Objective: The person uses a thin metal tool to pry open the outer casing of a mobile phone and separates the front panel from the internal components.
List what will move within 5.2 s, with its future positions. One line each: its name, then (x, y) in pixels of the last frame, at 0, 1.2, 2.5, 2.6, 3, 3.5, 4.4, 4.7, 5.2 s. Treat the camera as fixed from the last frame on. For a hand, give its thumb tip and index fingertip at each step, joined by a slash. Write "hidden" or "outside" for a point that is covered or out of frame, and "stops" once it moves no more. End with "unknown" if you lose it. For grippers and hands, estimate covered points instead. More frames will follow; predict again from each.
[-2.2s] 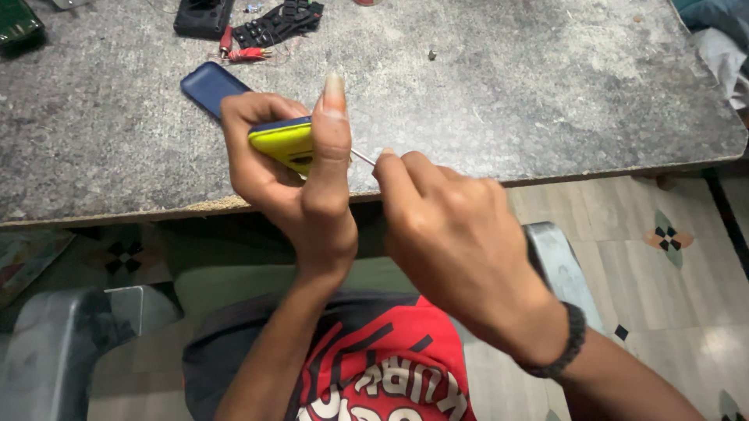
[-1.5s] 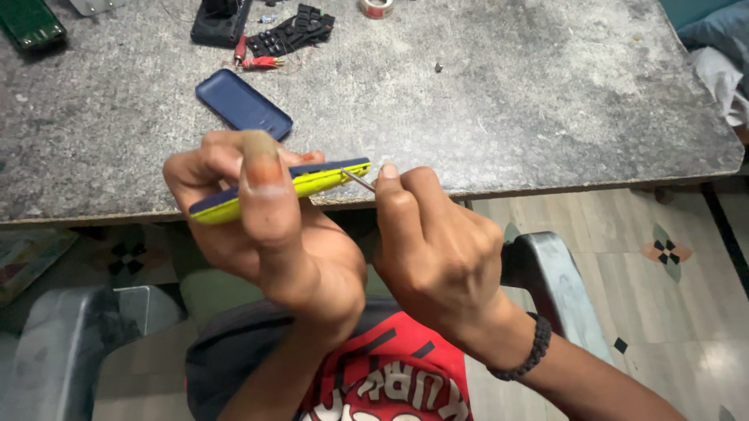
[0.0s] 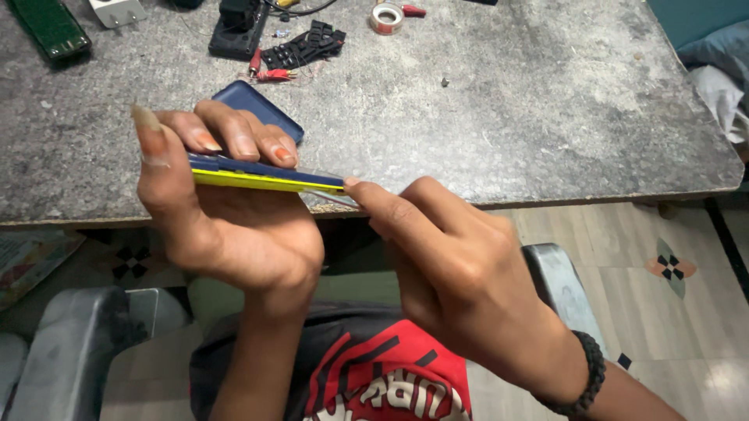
blue and yellow keypad phone: (258, 177) (264, 178) (255, 166) (264, 156) (254, 163) (265, 155) (306, 148) (333, 153) (327, 155)
green-handled screwdriver: (351, 205) (361, 211) (339, 180) (339, 179) (347, 201) (348, 203) (374, 197) (383, 206) (369, 181)
left hand: (148, 147)/(215, 174) (251, 160)/(244, 155) (281, 104)/(235, 147) (250, 103)/(211, 134) (229, 105)/(212, 125) (283, 98)/(246, 125) (362, 115)/(313, 142) (373, 121)/(328, 145) (314, 88)/(306, 119)
right hand: (387, 229)/(356, 183) (409, 259)/(378, 205) (382, 233)/(353, 170) (380, 226)/(353, 171) (362, 219)/(361, 204) (371, 226)/(359, 193) (408, 253)/(393, 203) (416, 245)/(396, 205) (402, 207)/(382, 169)

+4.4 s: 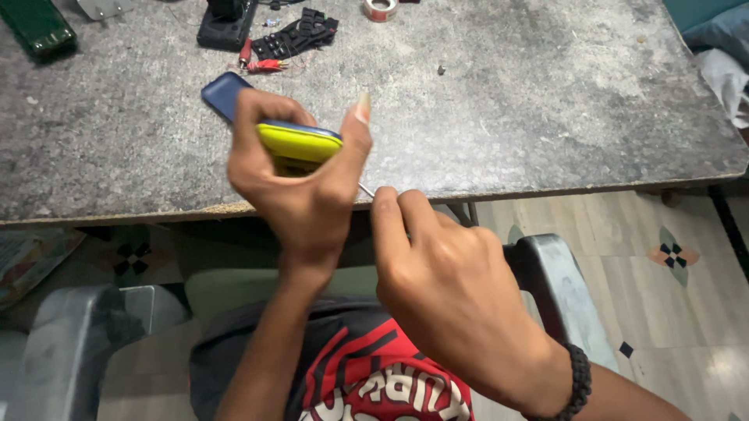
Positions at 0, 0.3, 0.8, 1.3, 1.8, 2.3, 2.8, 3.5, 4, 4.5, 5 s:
blue and yellow keypad phone: (300, 145) (328, 150) (322, 152) (317, 153) (326, 156) (383, 206) (353, 188) (277, 164) (285, 169) (271, 160) (219, 151)
green-handled screwdriver: (371, 194) (380, 203) (366, 177) (362, 174) (368, 171) (402, 136) (391, 164) (365, 204) (361, 202) (350, 202) (371, 217)
left hand: (357, 110)/(307, 139) (369, 116)/(323, 141) (307, 83)/(300, 114) (237, 92)/(304, 102) (262, 98)/(315, 115) (327, 100)/(388, 148) (276, 88)/(344, 142) (112, 128)/(224, 130) (155, 129)/(233, 139) (233, 104)/(243, 141) (74, 114)/(173, 117)
right hand: (406, 251)/(390, 200) (414, 242)/(393, 201) (400, 203)/(379, 166) (384, 199)/(372, 171) (410, 213)/(378, 157) (416, 173)/(412, 132) (408, 184)/(403, 164) (374, 220)/(388, 220) (370, 223)/(380, 221) (396, 245)/(365, 193) (403, 244)/(405, 238)

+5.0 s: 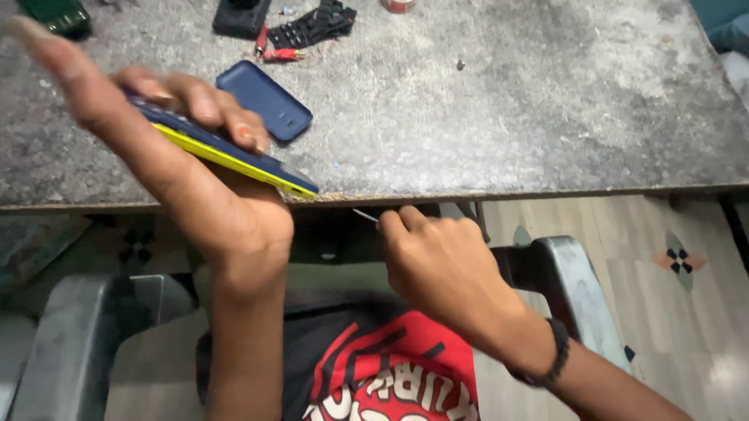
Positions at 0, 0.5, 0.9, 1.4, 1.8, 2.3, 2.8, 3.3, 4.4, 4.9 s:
blue and yellow keypad phone: (222, 150) (267, 149) (242, 149) (234, 147) (255, 149) (289, 146) (366, 145) (377, 146) (360, 154) (356, 156)
green-handled screwdriver: (373, 219) (396, 168) (394, 180) (392, 180) (390, 182) (392, 184) (426, 186) (424, 168) (388, 145) (383, 147)
left hand: (73, 109)/(175, 113) (190, 83)/(249, 62) (165, 85)/(221, 65) (165, 74)/(241, 66) (199, 67)/(272, 73) (233, 62)/(285, 88) (319, 90)/(350, 88) (352, 99)/(365, 79) (332, 98)/(353, 63) (336, 102)/(355, 68)
right hand: (405, 248)/(407, 242) (400, 176)/(411, 180) (402, 188)/(412, 195) (400, 191)/(408, 192) (399, 193)/(408, 195) (400, 196)/(409, 199) (385, 188)/(391, 142) (389, 188)/(401, 150) (367, 136)/(365, 122) (364, 143)/(362, 119)

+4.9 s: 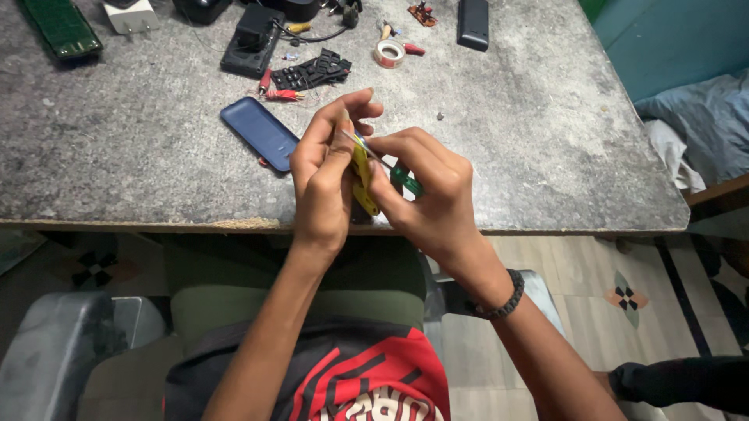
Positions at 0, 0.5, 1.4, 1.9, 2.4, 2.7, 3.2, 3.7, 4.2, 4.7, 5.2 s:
blue and yellow keypad phone: (364, 175) (360, 179) (346, 158) (350, 178) (351, 181) (376, 152) (356, 90) (363, 78) (361, 53) stops
green-handled screwdriver: (390, 168) (388, 169) (373, 176) (373, 187) (380, 179) (416, 159) (396, 89) (422, 95) (384, 52) (401, 49) (378, 68)
left hand: (348, 127)/(365, 100) (341, 127)/(363, 102) (361, 136)/(363, 137) (334, 126)/(368, 117) (331, 123)/(369, 109) (363, 109)/(393, 100) (346, 45)/(364, 60) (332, 48)/(355, 70) (350, 37)/(360, 31) (340, 67)/(352, 42) (345, 70)/(353, 42)
right hand: (373, 164)/(373, 144) (372, 168)/(370, 149) (359, 170)/(369, 153) (359, 179)/(361, 156) (368, 171)/(367, 152) (390, 138)/(388, 139) (402, 83)/(391, 96) (428, 96)/(418, 109) (388, 55)/(385, 63) (398, 43)/(394, 36) (378, 76)/(378, 59)

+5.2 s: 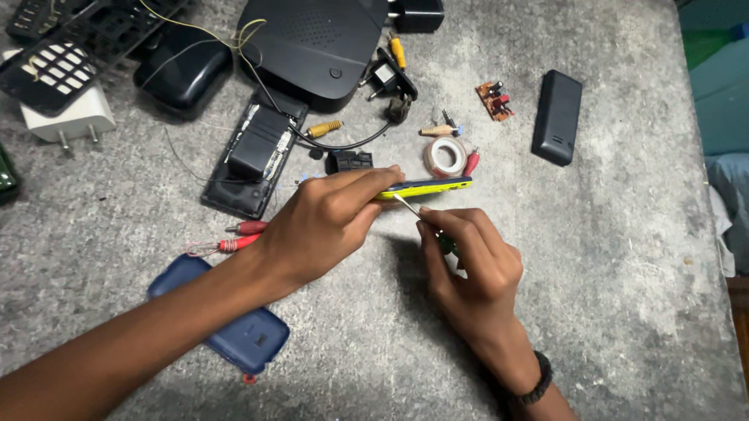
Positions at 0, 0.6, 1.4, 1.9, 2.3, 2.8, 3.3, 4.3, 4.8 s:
blue and yellow keypad phone: (412, 187) (409, 188) (400, 183) (410, 182) (410, 175) (395, 175) (392, 164) (397, 169) (386, 167)
green-handled screwdriver: (427, 222) (426, 226) (412, 228) (412, 224) (419, 221) (441, 235) (440, 229) (437, 228) (424, 237)
left hand: (377, 207)/(397, 169) (365, 203)/(396, 176) (371, 209)/(386, 180) (384, 201)/(392, 153) (392, 205)/(392, 147) (369, 180)/(377, 168) (377, 181)/(380, 170) (363, 197)/(404, 180) (365, 200)/(391, 195)
right hand: (425, 227)/(430, 213) (427, 231)/(427, 218) (418, 237)/(420, 236) (413, 232)/(421, 231) (420, 227)/(424, 220) (433, 228)/(442, 233) (432, 224)/(442, 228) (434, 231)/(440, 230) (427, 246)/(440, 250)

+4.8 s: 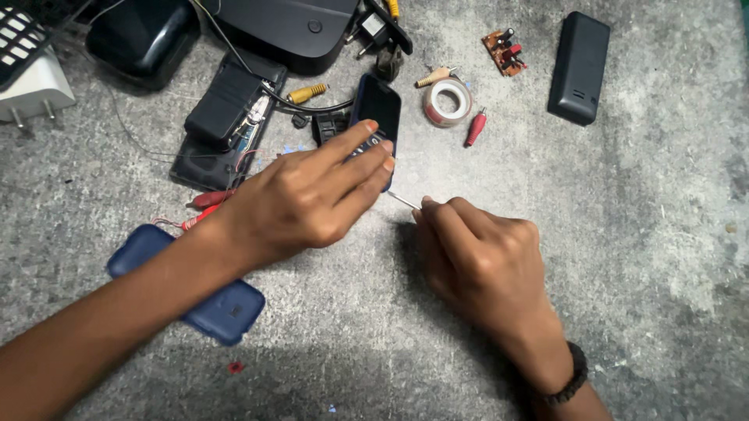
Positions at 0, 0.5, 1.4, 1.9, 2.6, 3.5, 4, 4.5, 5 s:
blue and yellow keypad phone: (374, 132) (386, 141) (401, 134) (403, 134) (403, 136) (392, 169) (325, 190) (356, 200) (355, 198)
green-handled screwdriver: (418, 209) (426, 196) (427, 187) (429, 191) (424, 186) (437, 189) (389, 229) (391, 246) (392, 254)
left hand: (353, 170)/(381, 163) (348, 170)/(383, 143) (363, 165)/(387, 131) (356, 159)/(390, 129) (361, 157)/(395, 130) (381, 186)/(400, 162) (302, 115)/(342, 169) (343, 128)/(346, 196) (338, 125)/(348, 194)
right hand: (422, 219)/(435, 223) (425, 202)/(437, 209) (423, 191)/(431, 189) (424, 192)/(431, 190) (429, 193)/(433, 192) (456, 193)/(450, 190) (400, 236)/(403, 231) (390, 252)/(396, 246) (387, 260)/(395, 257)

